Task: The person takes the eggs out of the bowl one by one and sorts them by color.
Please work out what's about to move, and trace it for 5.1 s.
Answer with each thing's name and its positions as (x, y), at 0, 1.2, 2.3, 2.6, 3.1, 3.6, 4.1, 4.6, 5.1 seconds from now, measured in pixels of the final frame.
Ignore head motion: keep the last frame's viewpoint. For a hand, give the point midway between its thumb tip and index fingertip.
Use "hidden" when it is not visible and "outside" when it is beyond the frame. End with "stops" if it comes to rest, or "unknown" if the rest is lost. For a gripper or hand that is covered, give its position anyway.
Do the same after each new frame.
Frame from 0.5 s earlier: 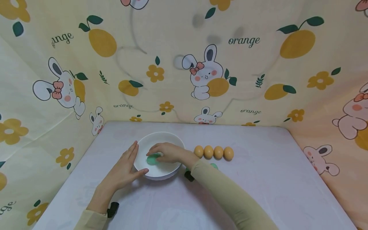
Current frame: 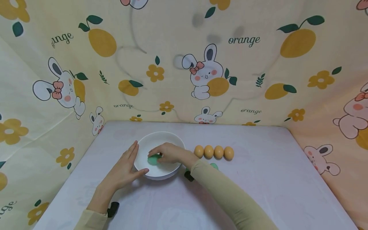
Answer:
green egg: (154, 159) (155, 159) (169, 151) (178, 150) (194, 152) (208, 154) (221, 158) (227, 165) (226, 170)
right hand: (157, 159) (155, 161) (169, 151) (178, 151) (194, 152) (209, 154) (221, 157) (228, 163) (227, 168)

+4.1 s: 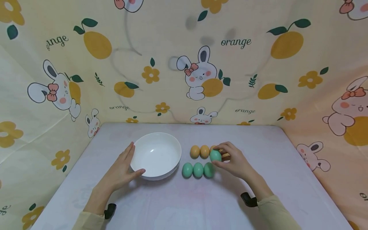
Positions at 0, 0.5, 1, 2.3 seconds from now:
green egg: (216, 157) (222, 164) (221, 169) (220, 170)
right hand: (216, 156) (223, 162) (222, 167) (220, 169)

